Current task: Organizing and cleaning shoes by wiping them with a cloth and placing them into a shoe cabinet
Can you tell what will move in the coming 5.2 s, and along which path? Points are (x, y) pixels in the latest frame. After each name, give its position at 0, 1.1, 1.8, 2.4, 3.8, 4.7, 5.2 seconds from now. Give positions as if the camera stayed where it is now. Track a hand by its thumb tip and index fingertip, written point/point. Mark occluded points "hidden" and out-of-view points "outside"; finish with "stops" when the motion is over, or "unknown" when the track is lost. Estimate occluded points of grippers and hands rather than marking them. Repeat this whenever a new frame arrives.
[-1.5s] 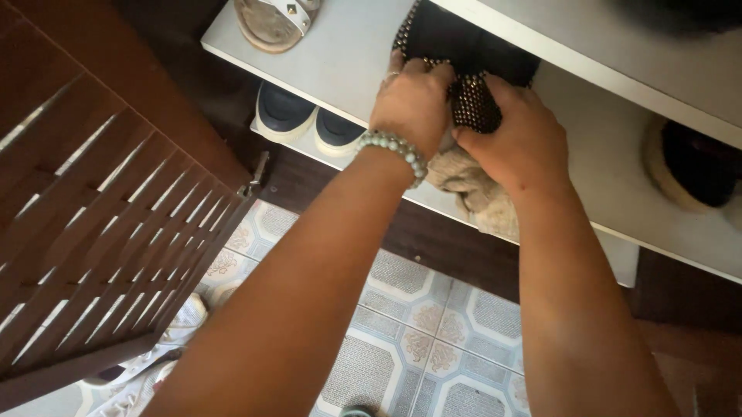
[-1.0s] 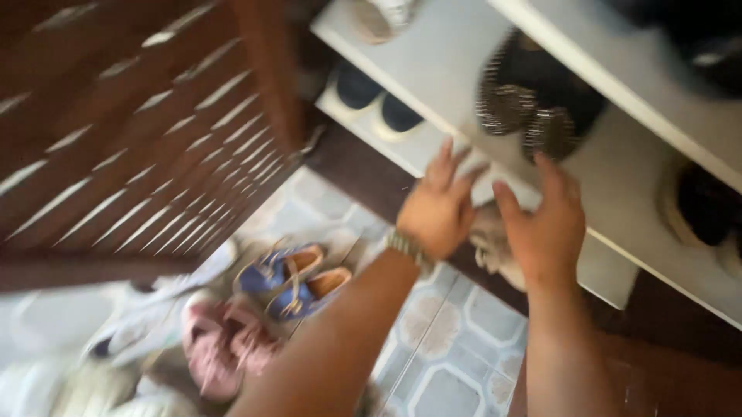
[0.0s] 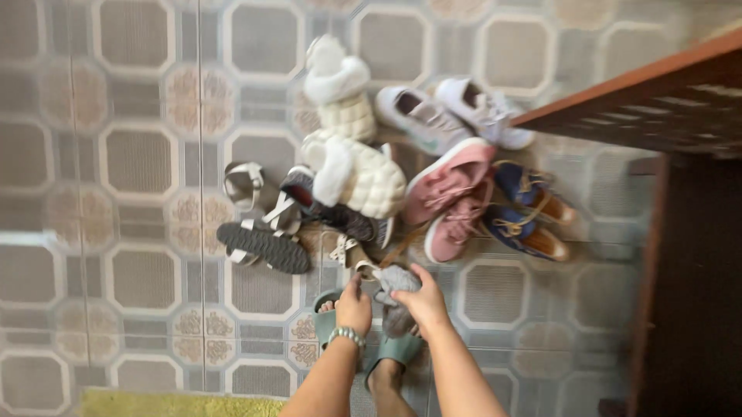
grey-beige cloth: (397, 297) (460, 397) hidden hidden hidden hidden hidden
white studded sandal: (354, 257) (432, 302) outside hidden hidden hidden hidden
left hand: (363, 293)/(358, 274) (426, 293)/(448, 309) outside unknown
right hand: (394, 290)/(410, 264) (478, 379)/(459, 349) unknown

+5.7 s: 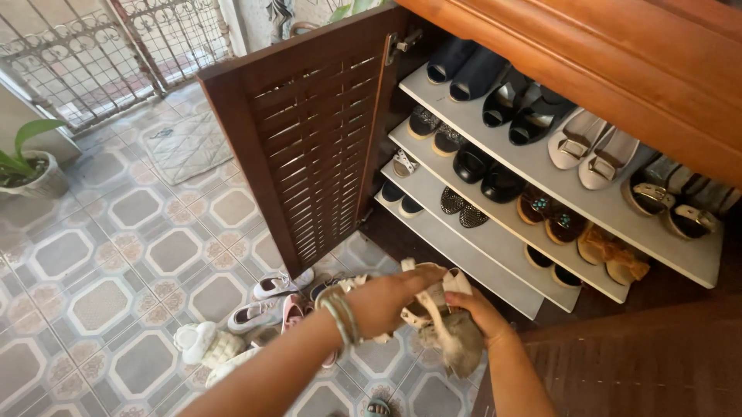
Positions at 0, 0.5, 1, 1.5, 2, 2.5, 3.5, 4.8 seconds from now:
grey-beige cloth: (457, 343) (442, 304) (432, 271) (416, 271) (407, 271) (416, 231) (424, 226) (417, 223)
white studded sandal: (400, 303) (392, 257) (395, 220) (401, 213) (414, 202) (424, 189) (430, 169) (434, 171)
left hand: (407, 310)/(444, 271) (396, 287)/(410, 268) (396, 244)/(428, 222) (415, 218)/(421, 193) (424, 231)/(421, 209) (398, 205)/(394, 201) (441, 183)/(439, 177) (415, 182)/(415, 172)
right hand: (448, 296)/(437, 286) (441, 260)/(433, 247) (446, 224)/(441, 211) (384, 267)/(391, 258) (414, 232)/(410, 230) (422, 210)/(418, 207) (424, 194)/(441, 182) (416, 197)/(426, 182)

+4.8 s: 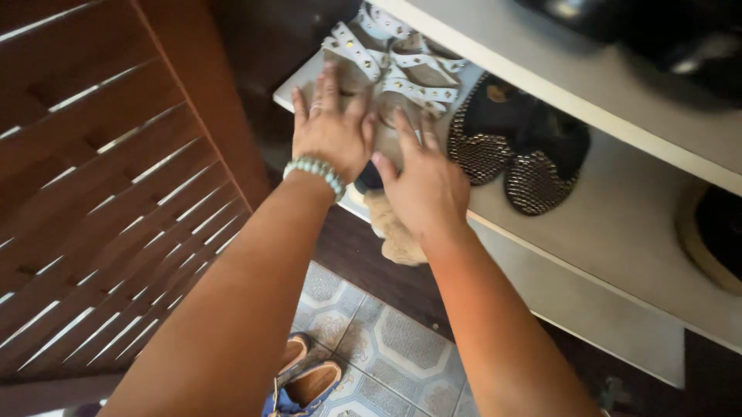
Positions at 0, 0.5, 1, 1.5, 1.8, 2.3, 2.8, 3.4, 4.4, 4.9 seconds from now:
grey-beige cloth: (394, 232) (510, 278) (599, 303) (592, 294) (483, 330) outside outside outside outside hidden
black studded flat shoe: (485, 132) (498, 136) (593, 164) (606, 168) (589, 176) stops
black studded flat shoe: (547, 160) (557, 168) (658, 198) (657, 193) (665, 211) stops
left hand: (373, 122)/(369, 96) (493, 182)/(507, 143) (587, 212)/(600, 178) (565, 227)/(575, 177) (359, 294)/(349, 253) outside outside outside outside outside
right hand: (380, 160)/(402, 115) (518, 210)/(555, 170) (611, 239)/(646, 201) (606, 237)/(658, 193) (459, 264)/(498, 217) outside outside outside outside unknown

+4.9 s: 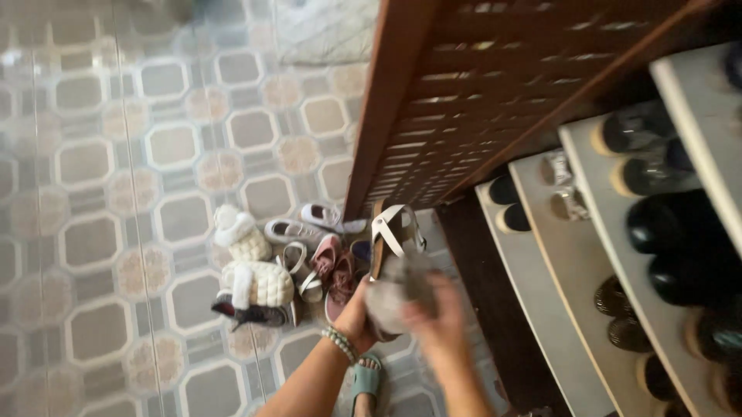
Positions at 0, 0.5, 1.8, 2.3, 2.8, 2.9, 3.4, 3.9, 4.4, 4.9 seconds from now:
grey-beige cloth: (398, 295) (472, 322) outside (530, 408) (547, 413) (550, 362) outside (486, 408) outside outside
white cross-strap sandal with dark sole: (394, 261) (457, 301) (495, 388) (458, 356) (471, 365) (492, 369) (481, 365) (465, 361) (472, 371) (456, 358)
left hand: (367, 282)/(391, 293) (404, 273)/(453, 305) (437, 305)/(492, 345) (410, 300)/(463, 336) (409, 293)/(470, 341) (425, 298)/(488, 338) (413, 290)/(467, 345) (401, 289)/(463, 330) (397, 296)/(469, 342) (384, 298)/(451, 336)
right hand: (408, 306)/(426, 279) (495, 357)/(507, 321) outside (562, 384)/(572, 359) (578, 388)/(585, 363) (558, 373)/(572, 354) outside outside/(479, 407) outside outside

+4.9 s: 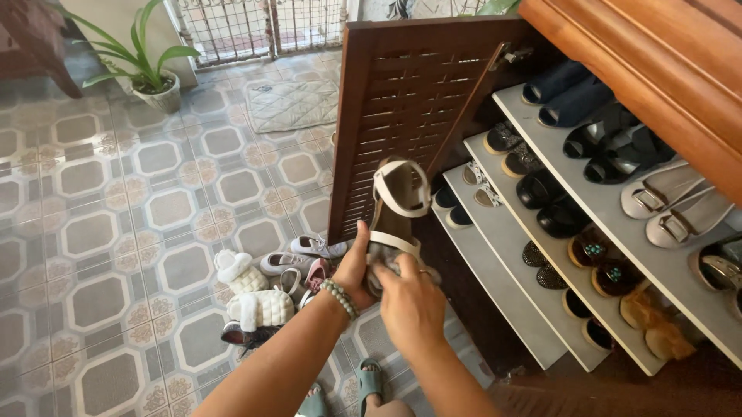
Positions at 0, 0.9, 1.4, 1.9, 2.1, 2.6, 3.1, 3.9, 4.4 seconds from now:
grey-beige cloth: (388, 266) (439, 268) (411, 252) (433, 228) (436, 239) (445, 245) (435, 269) (454, 288) (442, 301)
white cross-strap sandal with dark sole: (397, 224) (371, 222) (375, 240) (391, 262) (386, 269) (383, 264) (377, 271) (375, 272) (401, 276)
left hand: (361, 225)/(403, 244) (342, 221)/(386, 241) (376, 246)/(388, 242) (390, 266)/(399, 248) (393, 280)/(385, 252) (384, 274)/(387, 250) (380, 282)/(393, 262) (372, 281)/(380, 246) (388, 261)/(406, 262)
right hand: (388, 282)/(379, 266) (448, 252)/(444, 236) (408, 263)/(407, 246) (423, 237)/(432, 209) (427, 226)/(439, 213) (442, 225)/(452, 217) (432, 238)/(432, 215) (449, 249)/(444, 228) (446, 272)/(451, 256)

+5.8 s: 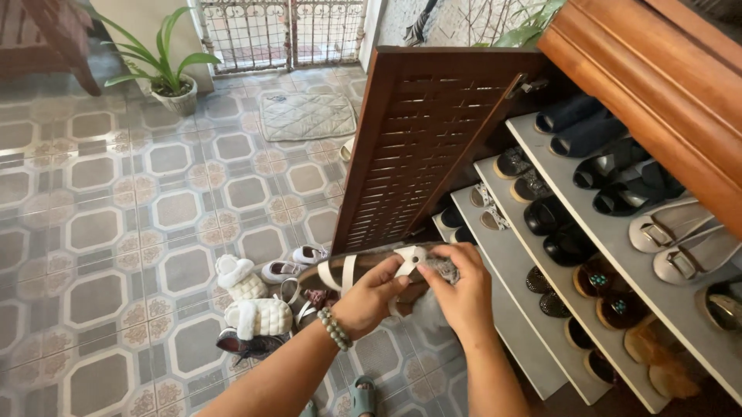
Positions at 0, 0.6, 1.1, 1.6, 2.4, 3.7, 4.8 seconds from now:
grey-beige cloth: (435, 290) (457, 304) (497, 314) (577, 349) (608, 325) (563, 309) (529, 309)
white cross-strap sandal with dark sole: (365, 276) (373, 277) (428, 266) (492, 284) (540, 301) (505, 262) (490, 259)
left hand: (405, 281)/(417, 268) (402, 273)/(415, 256) (445, 274)/(453, 238) (515, 292)/(511, 249) (570, 289)/(581, 269) (523, 227)/(555, 224) (486, 217)/(525, 211)
right hand: (423, 266)/(435, 252) (453, 275)/(466, 269) (506, 286)/(520, 273) (563, 315)/(574, 307) (605, 317)/(608, 297) (569, 287)/(587, 276) (533, 292)/(540, 275)

